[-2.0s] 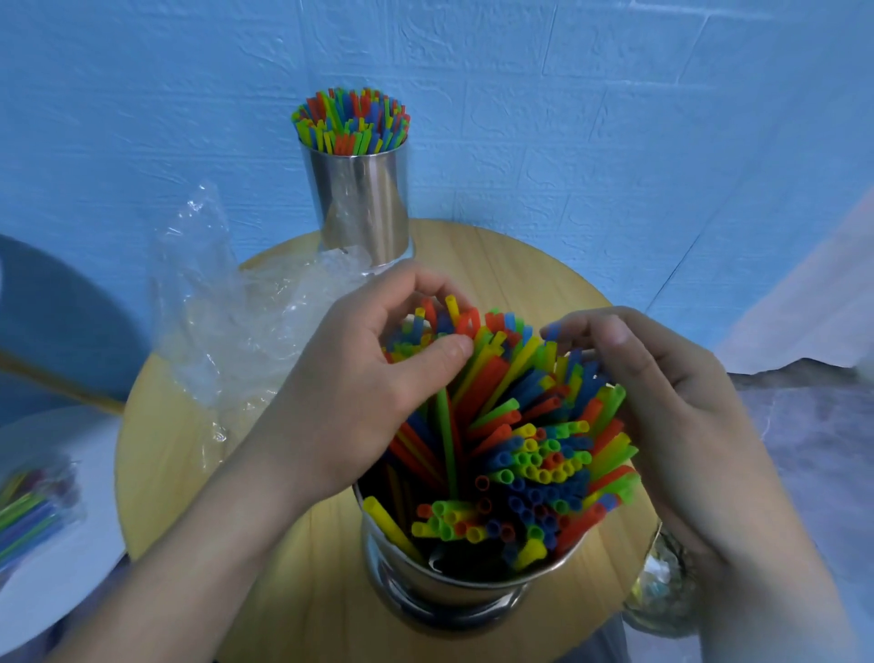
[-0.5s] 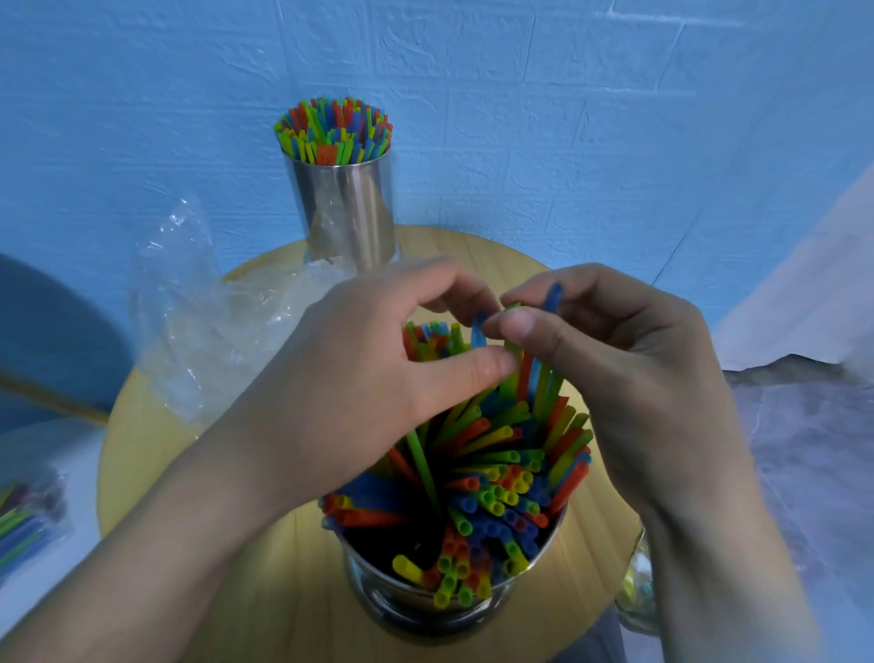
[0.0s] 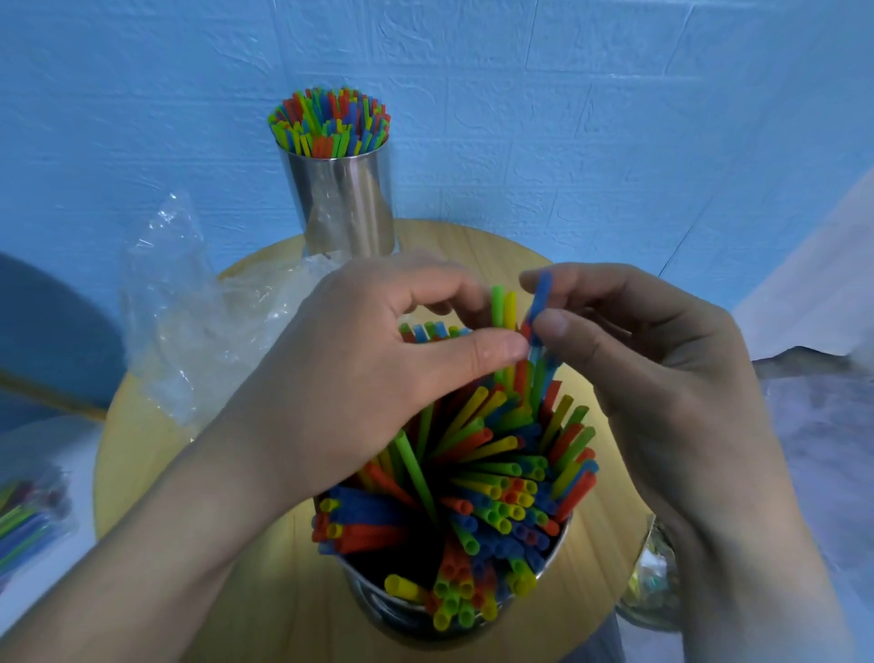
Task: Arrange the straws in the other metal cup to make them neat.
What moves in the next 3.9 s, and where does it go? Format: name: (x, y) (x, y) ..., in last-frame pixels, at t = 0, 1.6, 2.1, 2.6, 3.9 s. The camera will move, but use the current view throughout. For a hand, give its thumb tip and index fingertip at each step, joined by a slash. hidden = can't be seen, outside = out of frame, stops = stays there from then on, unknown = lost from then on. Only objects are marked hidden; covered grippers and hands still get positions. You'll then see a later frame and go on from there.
blue, yellow and green straw bunch: (519, 349) (412, 235) (600, 264) (624, 334) (466, 400)
left hand: (533, 342)/(507, 337) (297, 161)/(349, 169) (449, 270)/(443, 238) (447, 358)/(487, 330) (489, 334)/(509, 339)
right hand: (543, 326)/(534, 295) (519, 344)/(526, 286) unknown

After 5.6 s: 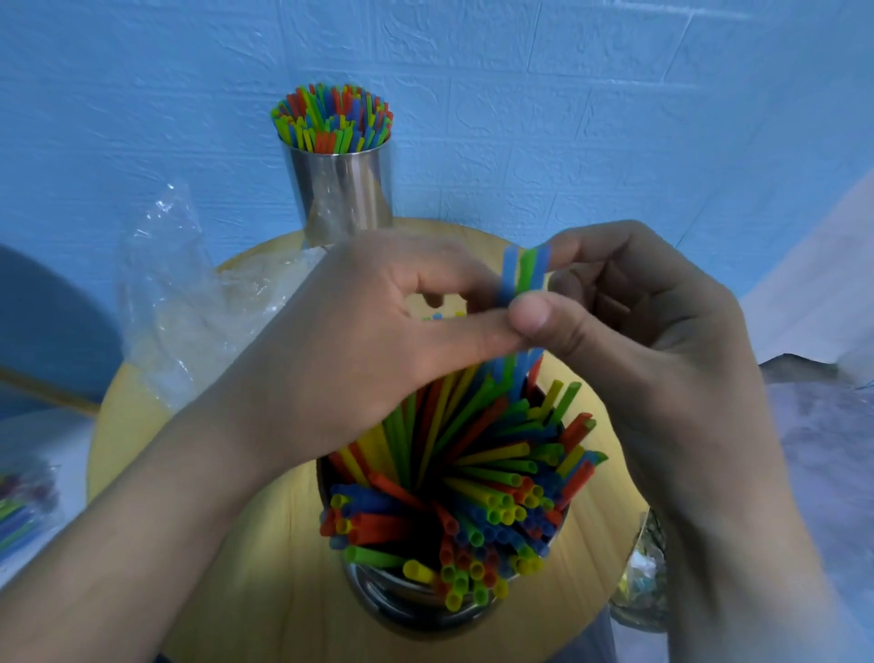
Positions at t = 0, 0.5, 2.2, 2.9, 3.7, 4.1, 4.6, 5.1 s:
blue and green straw bunch: (515, 335) (412, 207) (579, 255) (525, 389) (472, 397) (472, 397) (472, 397) hidden
blue straw: hidden (557, 350) (521, 378) (499, 339) (471, 288) (514, 260) (632, 327) hidden
left hand: (556, 330)/(544, 340) (364, 126)/(397, 169) (410, 204)/(448, 247) (536, 376)/(553, 348) (446, 204)/(474, 200) (348, 166)/(357, 176) (496, 317)/(532, 277) (523, 363)/(482, 336)
right hand: (496, 310)/(526, 282) (511, 332)/(509, 328) unknown

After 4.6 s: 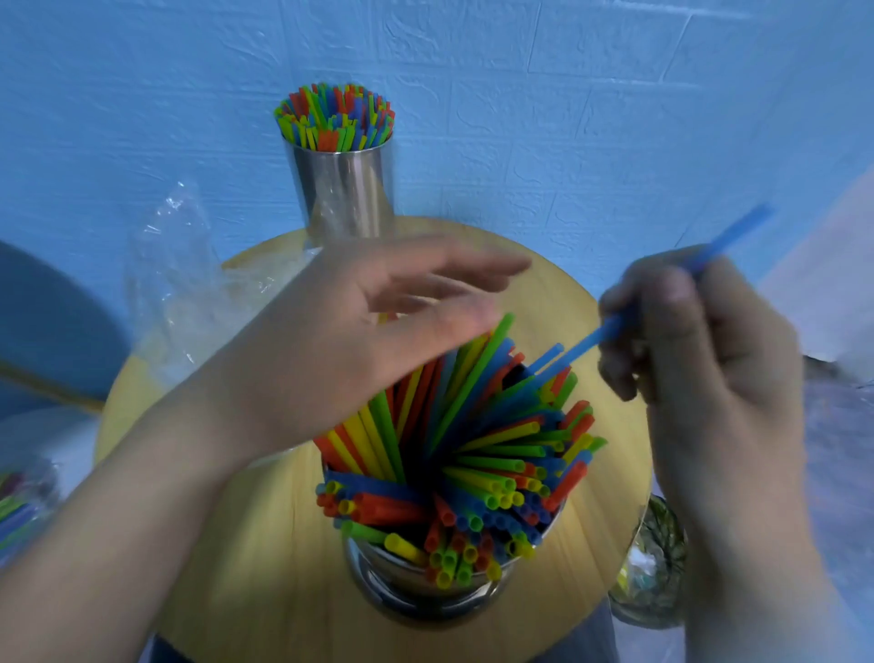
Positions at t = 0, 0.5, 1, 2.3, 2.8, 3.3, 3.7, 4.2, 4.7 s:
large bunch of multicolored straws: (451, 448) (455, 446) (457, 449) (452, 450) (452, 450) (459, 450) (460, 450) (463, 448) (465, 429)
yellow straw: hidden hidden (529, 367) (478, 306) (517, 263) (566, 351) (488, 399) (471, 391) (457, 375)
left hand: (497, 307)/(532, 269) (523, 352)/(483, 327) (512, 366)/(509, 331) (487, 248)/(491, 259) (362, 207)/(375, 232) (532, 354)/(529, 315) (540, 369)/(530, 330) (516, 348)/(516, 313) (488, 324)/(489, 297)
right hand: (664, 267)/(621, 312) (548, 325)/(527, 347) (573, 324)/(530, 334) (553, 303)/(538, 309) (585, 306)/(577, 283) (592, 289)/(587, 315) (551, 334)/(503, 301) (576, 338)/(535, 360) (561, 359)/(526, 351)

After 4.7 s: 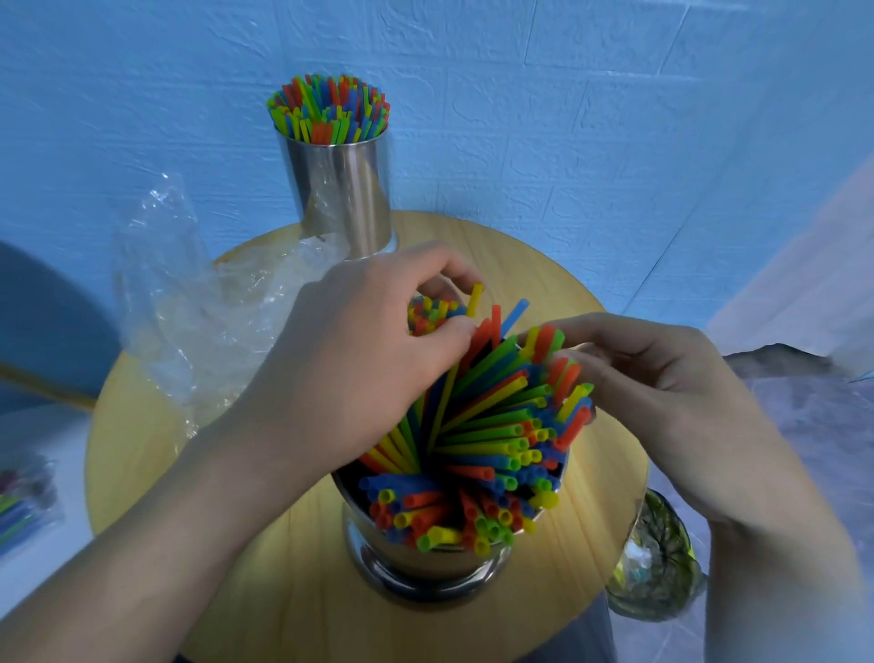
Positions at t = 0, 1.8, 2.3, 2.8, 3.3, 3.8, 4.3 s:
large bunch of multicolored straws: (462, 424) (446, 439) (446, 439) (454, 440) stops
yellow straw: (453, 369) (447, 394) (447, 394) hidden hidden hidden hidden
red and green straw pair: (542, 349) (411, 204) (623, 249) (601, 333) (546, 351) (487, 385) hidden
right hand: (558, 352)/(523, 344) (545, 304)/(512, 312) unknown

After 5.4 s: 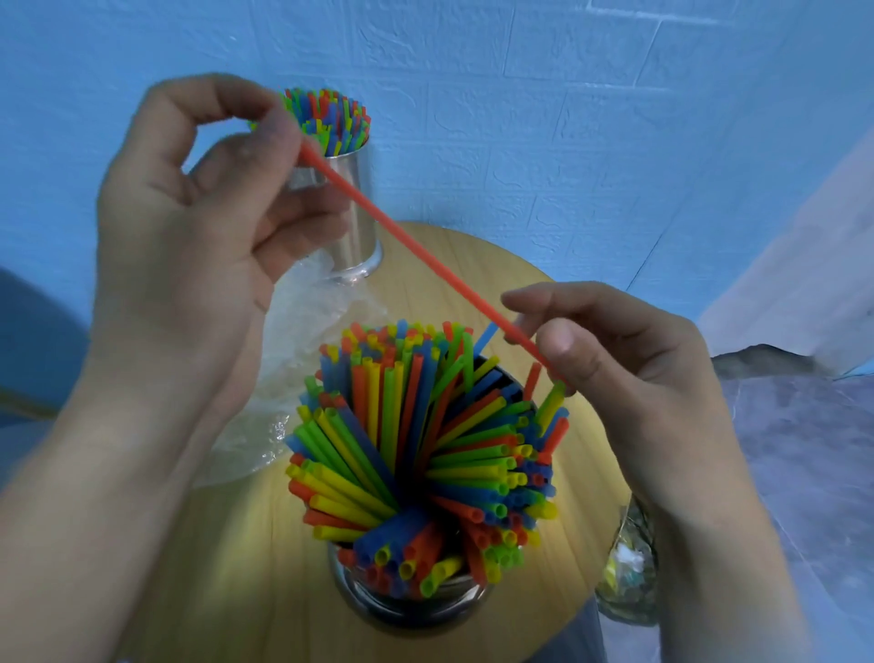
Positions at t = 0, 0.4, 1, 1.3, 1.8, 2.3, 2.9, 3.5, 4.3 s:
red straw: (421, 253) (609, 293) (504, 369) (467, 413) hidden hidden hidden hidden hidden
green straw: hidden hidden hidden hidden hidden hidden (505, 395) (421, 244) (492, 396)
right hand: (540, 330)/(512, 309) (685, 248)/(633, 273) (510, 337)/(538, 273) (506, 360)/(476, 336) (551, 389)/(534, 377) (530, 389)/(526, 390) (537, 383)/(524, 386) (559, 360)/(544, 307) (537, 332)/(537, 299)

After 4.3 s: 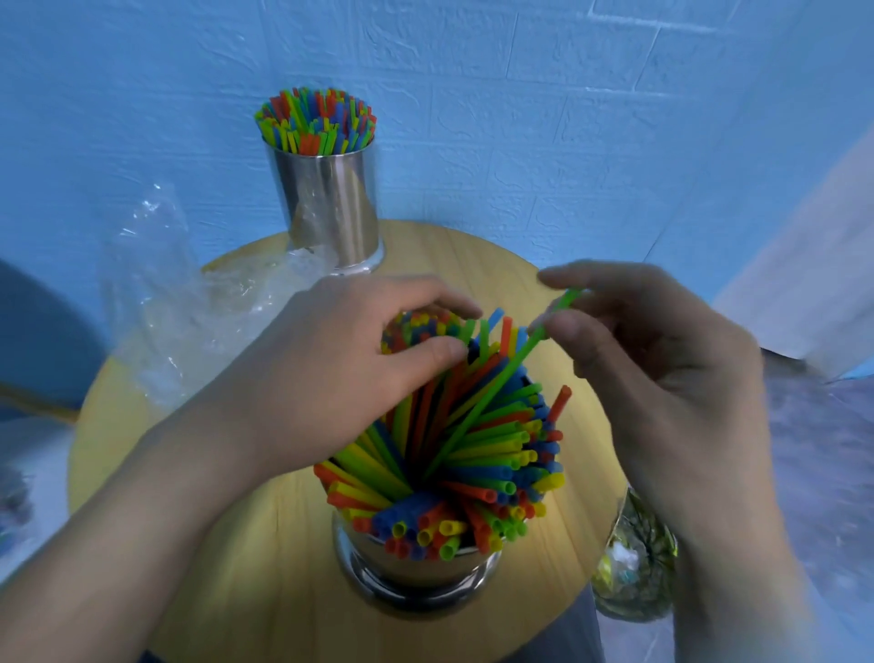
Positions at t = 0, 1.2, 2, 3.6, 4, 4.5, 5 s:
large bunch of multicolored straws: (437, 437) (447, 465) stops
red straw: (557, 407) (507, 352) (524, 248) (492, 415) (492, 415) (503, 413) (530, 396)
blue straw: hidden hidden hidden hidden (525, 314) (425, 181) (598, 267)
left hand: (475, 338)/(492, 303) (519, 312)/(539, 300) (345, 168)/(347, 169) (499, 378)/(493, 343) (537, 337)/(537, 332) unknown
right hand: (543, 319)/(544, 287) (512, 341)/(511, 331) (614, 299)/(591, 276) (520, 363)/(503, 371) (548, 289)/(549, 301) (549, 299)/(532, 278) (681, 242)/(654, 253)

